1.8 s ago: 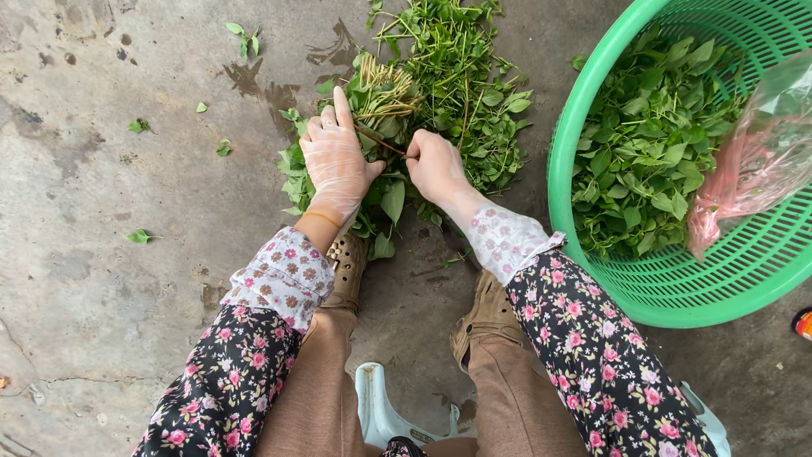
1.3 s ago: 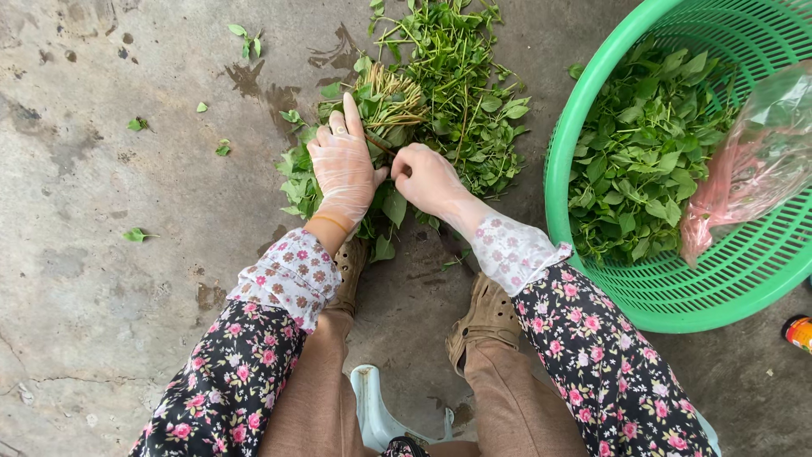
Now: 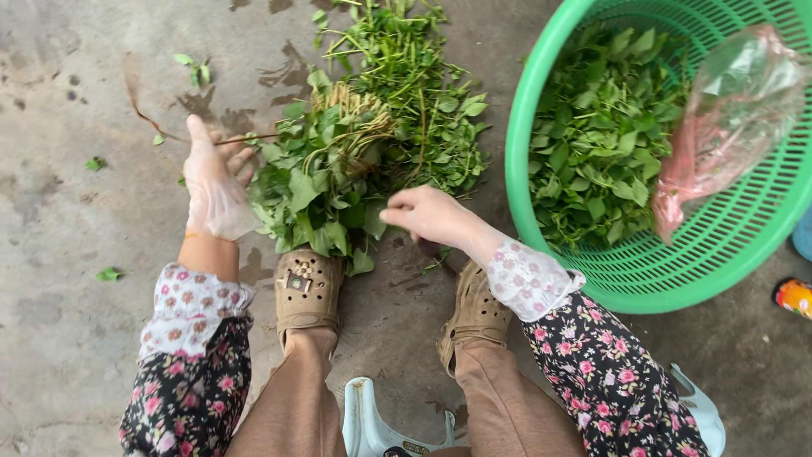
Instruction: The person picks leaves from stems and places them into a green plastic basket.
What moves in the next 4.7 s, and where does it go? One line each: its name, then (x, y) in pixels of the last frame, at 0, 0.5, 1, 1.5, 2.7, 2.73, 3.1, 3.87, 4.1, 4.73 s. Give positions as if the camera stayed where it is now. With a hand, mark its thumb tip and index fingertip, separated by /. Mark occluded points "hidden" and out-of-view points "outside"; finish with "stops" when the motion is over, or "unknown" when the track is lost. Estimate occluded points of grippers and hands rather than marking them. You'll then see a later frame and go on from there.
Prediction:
bundle of leafy stems: (322, 168) (335, 171) (296, 150) stops
leafy green sprig: hidden hidden (351, 174) (423, 183) (574, 161) (584, 162) hidden hidden hidden hidden
leafy green sprig: hidden hidden hidden hidden hidden hidden (345, 169) (382, 202) (403, 170) (406, 221)
left hand: (206, 114)/(242, 122) (320, 176)/(293, 152) (367, 133)/(361, 125) (441, 142)/(444, 135) (436, 190)/(430, 159) (426, 177)/(423, 156) (372, 117)/(365, 102) (425, 150)/(427, 109) (421, 116)/(414, 115) (431, 157)/(432, 138)
right hand: (381, 217)/(387, 212) (388, 188)/(395, 153) (418, 186)/(409, 176) (437, 167)/(433, 164) (598, 123)/(602, 120) (607, 123)/(613, 121) (546, 121)/(559, 98) (472, 117)/(475, 111) (436, 153)/(434, 143) (442, 151)/(443, 148)

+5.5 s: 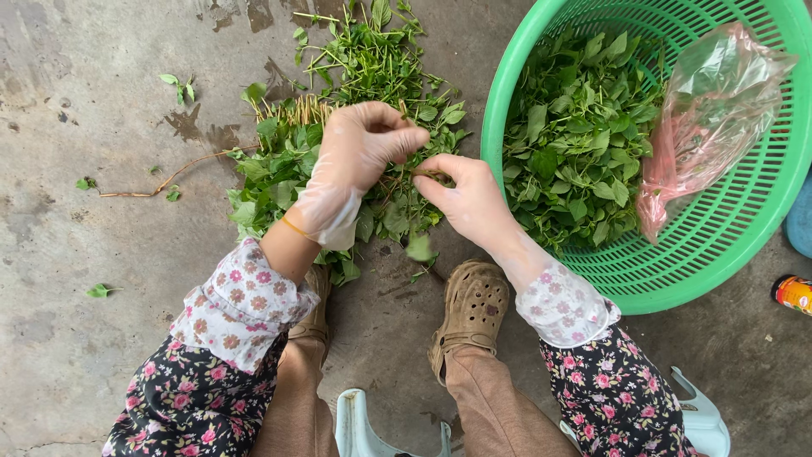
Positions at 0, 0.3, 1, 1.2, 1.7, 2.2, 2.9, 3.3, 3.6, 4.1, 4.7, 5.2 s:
leafy green sprig: (409, 203) (422, 195) (421, 190) (432, 182) (538, 146) hidden hidden hidden hidden hidden hidden hidden
leafy green sprig: hidden hidden hidden hidden hidden (347, 170) (397, 185) (410, 198) (414, 197) (437, 211) (566, 156) hidden
left hand: (422, 133)/(408, 134) (416, 149)/(416, 145) (419, 163)/(424, 149) (415, 146)/(415, 138) (425, 191)/(424, 166) (369, 135)/(367, 127) (409, 147)/(407, 133) (413, 163)/(410, 153) (411, 176)/(413, 153) (422, 151)/(416, 139) (374, 218)/(373, 209) (387, 226)/(388, 216)
right hand: (416, 183)/(415, 175) (425, 174)/(427, 165) (448, 152)/(451, 152) (429, 168)/(428, 171) (546, 125)/(555, 121) (481, 143)/(489, 125) (422, 161)/(418, 152) (410, 184)/(414, 181) (421, 187)/(417, 181) (434, 177)/(428, 181) (548, 147)/(556, 127) (452, 180)/(453, 172)

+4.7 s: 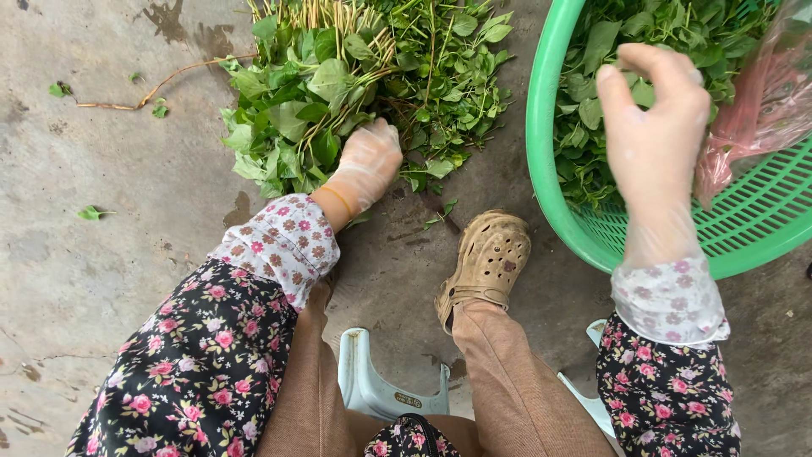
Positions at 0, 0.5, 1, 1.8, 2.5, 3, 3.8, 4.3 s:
leafy green sprig: hidden (422, 161) (443, 108) (528, 111) hidden hidden hidden hidden
leafy green sprig: hidden hidden hidden hidden hidden (420, 102) (452, 111) (593, 75)
left hand: (385, 153)/(384, 142) (400, 164)/(401, 152) (440, 112)/(432, 119) (475, 144)/(467, 149) (388, 44)/(389, 40) (435, 63)/(435, 55) (451, 55)/(447, 50) (433, 98)/(441, 68)
right hand: (617, 77)/(633, 49) (488, 114)/(490, 103) (455, 127)/(456, 119) (537, 75)/(533, 74) (543, 63)/(557, 40) (460, 75)/(448, 61) (454, 89)/(447, 78) (605, 61)/(623, 38)

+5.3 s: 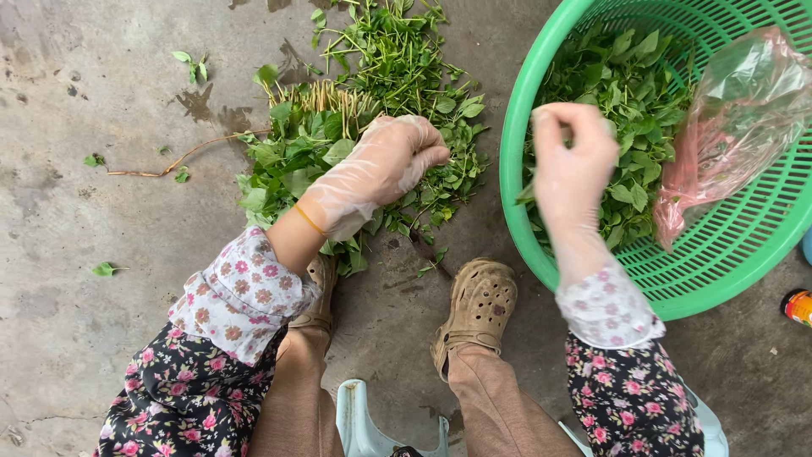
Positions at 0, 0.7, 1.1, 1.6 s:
leafy green sprig: hidden (342, 182) (358, 179) (388, 182)
left hand: (443, 155)/(439, 144) (380, 115)/(368, 106) (401, 120)/(393, 110) (407, 143)/(403, 111)
right hand: (536, 119)/(537, 117) (497, 140)/(500, 125) (391, 156)/(387, 141) (438, 136)/(429, 139)

